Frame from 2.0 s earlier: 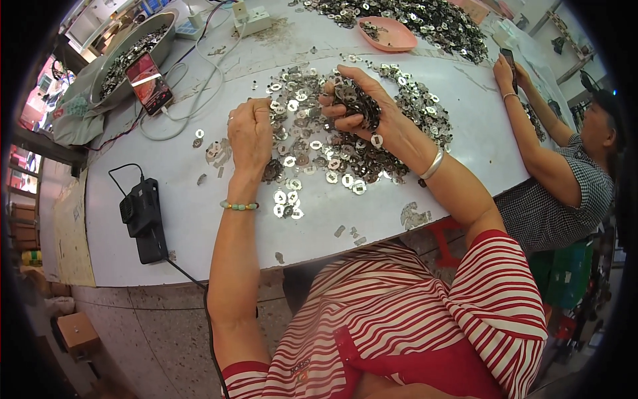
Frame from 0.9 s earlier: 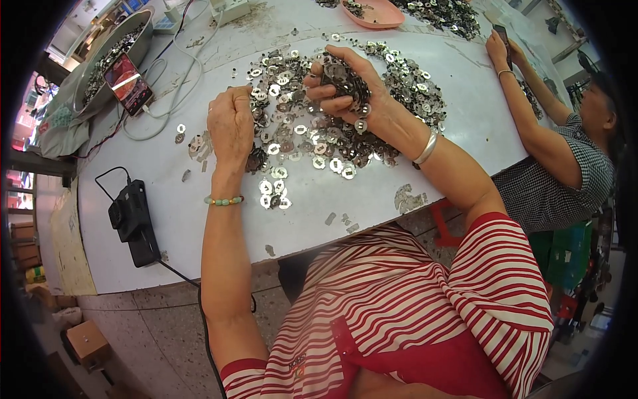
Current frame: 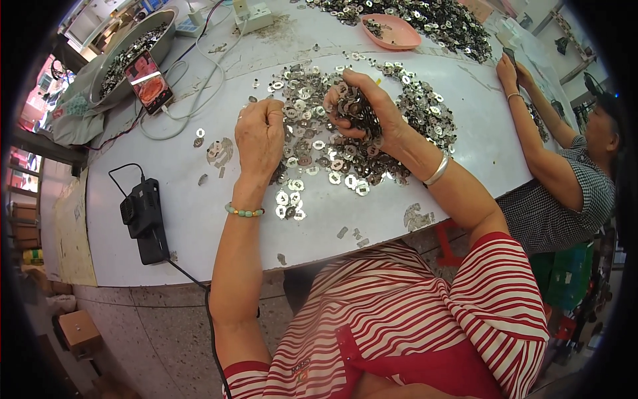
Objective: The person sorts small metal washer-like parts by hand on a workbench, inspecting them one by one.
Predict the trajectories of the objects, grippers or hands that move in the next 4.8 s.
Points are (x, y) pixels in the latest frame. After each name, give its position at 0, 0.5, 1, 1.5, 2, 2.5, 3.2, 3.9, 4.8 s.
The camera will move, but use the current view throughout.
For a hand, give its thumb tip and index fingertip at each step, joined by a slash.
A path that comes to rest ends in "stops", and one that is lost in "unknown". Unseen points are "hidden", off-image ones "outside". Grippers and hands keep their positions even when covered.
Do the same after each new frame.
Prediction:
handful of metal washers: (356, 110) (358, 109) (366, 104) (367, 102) (369, 102) (367, 100) (371, 104) (364, 105) (365, 102)
left hand: (274, 106)/(280, 109) (282, 106)/(288, 107) (291, 109)/(292, 106) (298, 132)/(300, 117) (286, 113)/(285, 105) (311, 127)/(297, 119) (313, 124)/(300, 123) (248, 97)/(263, 106) (259, 93)/(264, 115)
right hand: (347, 71)/(337, 102) (346, 73)/(337, 103) (354, 67)/(344, 92) (356, 67)/(345, 90) (358, 66)/(349, 91) (357, 65)/(345, 90) stops

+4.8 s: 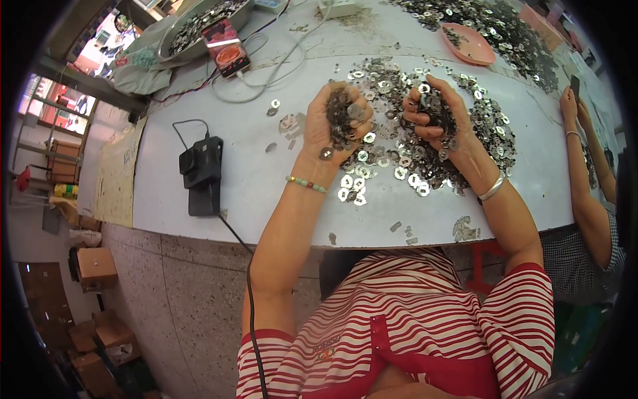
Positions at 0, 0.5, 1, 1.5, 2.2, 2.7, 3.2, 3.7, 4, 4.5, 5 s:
handful of metal washers: (437, 110) (420, 111) (410, 110) (407, 111) (401, 111) (397, 115) (399, 117) (400, 118) (425, 112) (430, 113) (440, 103)
handful of metal washers: (342, 116) (314, 121) (311, 119) (311, 122) (305, 119) (297, 123) (302, 118) (308, 121) (326, 119) (325, 119) (333, 121)
left hand: (340, 80)/(342, 102) (309, 90)/(313, 103) (309, 91)/(320, 91) (307, 90)/(319, 92) (297, 90)/(312, 90) (287, 92)/(303, 89) (292, 90)/(309, 88) (301, 91)/(315, 91) (318, 87)/(332, 89) (317, 90)/(337, 88) (326, 89)/(344, 92)
right hand: (429, 73)/(418, 94) (417, 79)/(409, 99) (408, 80)/(396, 95) (408, 82)/(396, 97) (403, 83)/(388, 92) (395, 89)/(382, 98) (396, 92)/(383, 102) (397, 90)/(383, 102) (421, 81)/(404, 92) (424, 83)/(410, 90) (437, 76)/(423, 80)

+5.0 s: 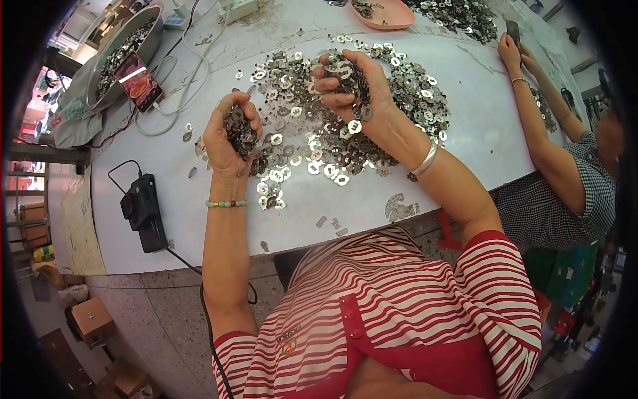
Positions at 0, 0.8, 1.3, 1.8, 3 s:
handful of metal washers: (350, 81) (349, 81) (346, 82) (343, 93) (178, 8)
handful of metal washers: (240, 130) (258, 133) (269, 132) (272, 133) hidden
left hand: (226, 100)/(245, 98) (254, 100)/(269, 107) (265, 103)/(279, 110) (268, 103)/(283, 111) (289, 115)/(289, 109)
right hand: (342, 53)/(325, 61) (339, 53)/(325, 64) (338, 52)/(325, 69) (329, 58)/(321, 88) outside/(160, 11)

